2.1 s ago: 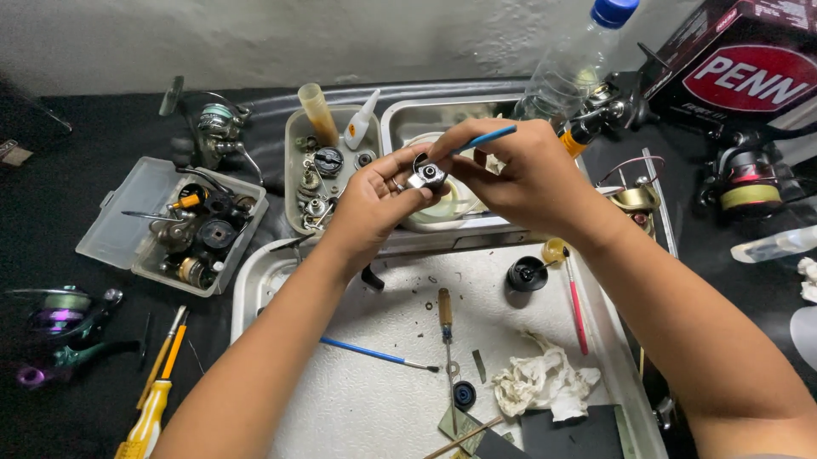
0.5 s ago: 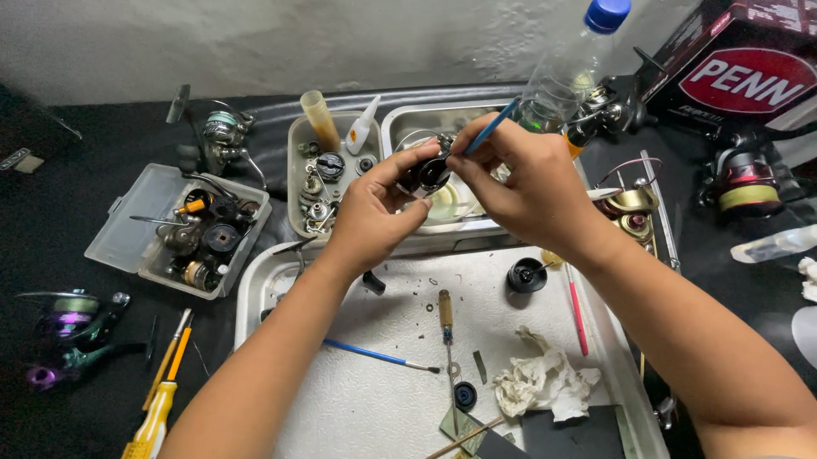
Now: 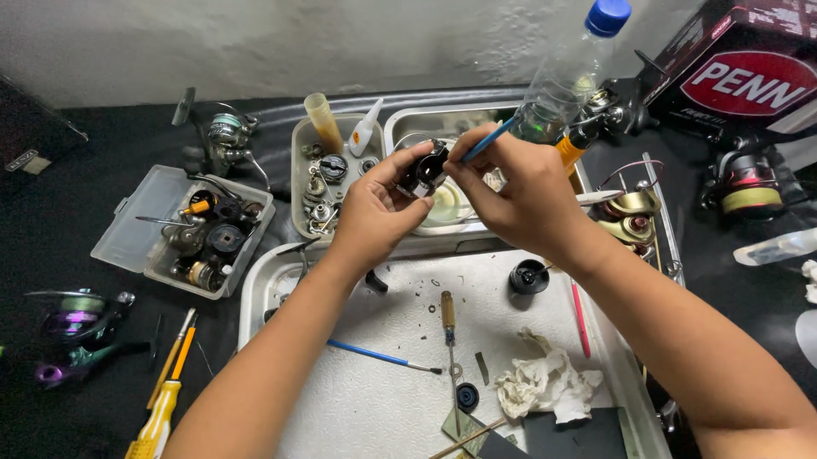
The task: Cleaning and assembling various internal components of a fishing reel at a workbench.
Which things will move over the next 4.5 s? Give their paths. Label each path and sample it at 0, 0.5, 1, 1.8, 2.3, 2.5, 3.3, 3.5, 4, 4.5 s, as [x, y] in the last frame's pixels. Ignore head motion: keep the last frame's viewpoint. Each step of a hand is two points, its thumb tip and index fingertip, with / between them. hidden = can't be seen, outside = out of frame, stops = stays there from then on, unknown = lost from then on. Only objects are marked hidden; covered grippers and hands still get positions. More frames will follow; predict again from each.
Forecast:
black and silver reel rotor: [426, 171] [425, 168] [416, 162] [397, 154] [402, 155] [412, 161] [424, 173] stops
small blue-handled brush: [483, 144] [478, 138] [481, 134] [475, 144] [472, 149] [498, 130] [462, 153] [461, 154] [471, 143] [475, 148]
left hand: [432, 201]/[432, 144] [435, 201]/[425, 139] [429, 196]/[415, 137] [412, 184]/[392, 131] [415, 185]/[395, 133] [423, 188]/[405, 138] [430, 195]/[418, 146] [435, 199]/[420, 147] [433, 205]/[424, 144] [432, 193]/[420, 145]
right hand: [455, 163]/[454, 159] [444, 152]/[451, 148] [452, 143]/[456, 136] [455, 182]/[446, 178] [464, 163]/[456, 155] [471, 140]/[467, 136] [449, 160]/[441, 162] stops

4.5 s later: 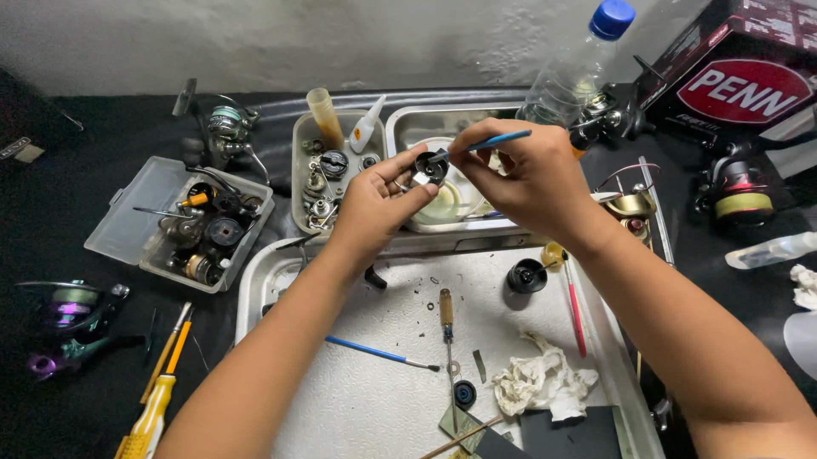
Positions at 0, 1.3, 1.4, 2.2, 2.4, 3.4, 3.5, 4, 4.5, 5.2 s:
black and silver reel rotor: [430, 168] [432, 176] [429, 181] [436, 184] [434, 184] [433, 179] [435, 171] [435, 165] [433, 170] [433, 178]
small blue-handled brush: [483, 145] [477, 139] [476, 144] [480, 132] [483, 145] [489, 152] [496, 150] [490, 171] [485, 166] [478, 161]
left hand: [435, 190]/[425, 143] [424, 185]/[435, 152] [425, 188]/[438, 152] [429, 209]/[441, 153] [430, 208]/[437, 149] [433, 203]/[442, 147] [432, 200]/[441, 144] [433, 201]/[434, 140] [434, 201]/[429, 141] [431, 197]/[415, 141]
right hand: [456, 156]/[450, 157] [453, 154]/[448, 150] [448, 162]/[442, 158] [454, 155]/[454, 145] [450, 163]/[453, 155] [464, 165]/[461, 162] [474, 158]/[466, 154] [471, 176]/[465, 177] [467, 175]/[460, 174] [460, 164]/[454, 170]

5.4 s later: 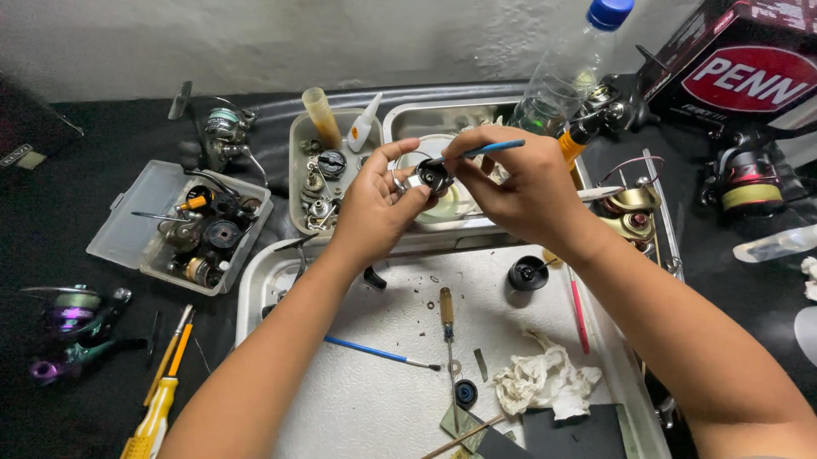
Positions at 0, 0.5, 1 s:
small blue-handled brush: [476, 153] [493, 148] [473, 155]
right hand: [452, 159]/[445, 161] [466, 153]/[461, 151] [456, 167]/[446, 167]

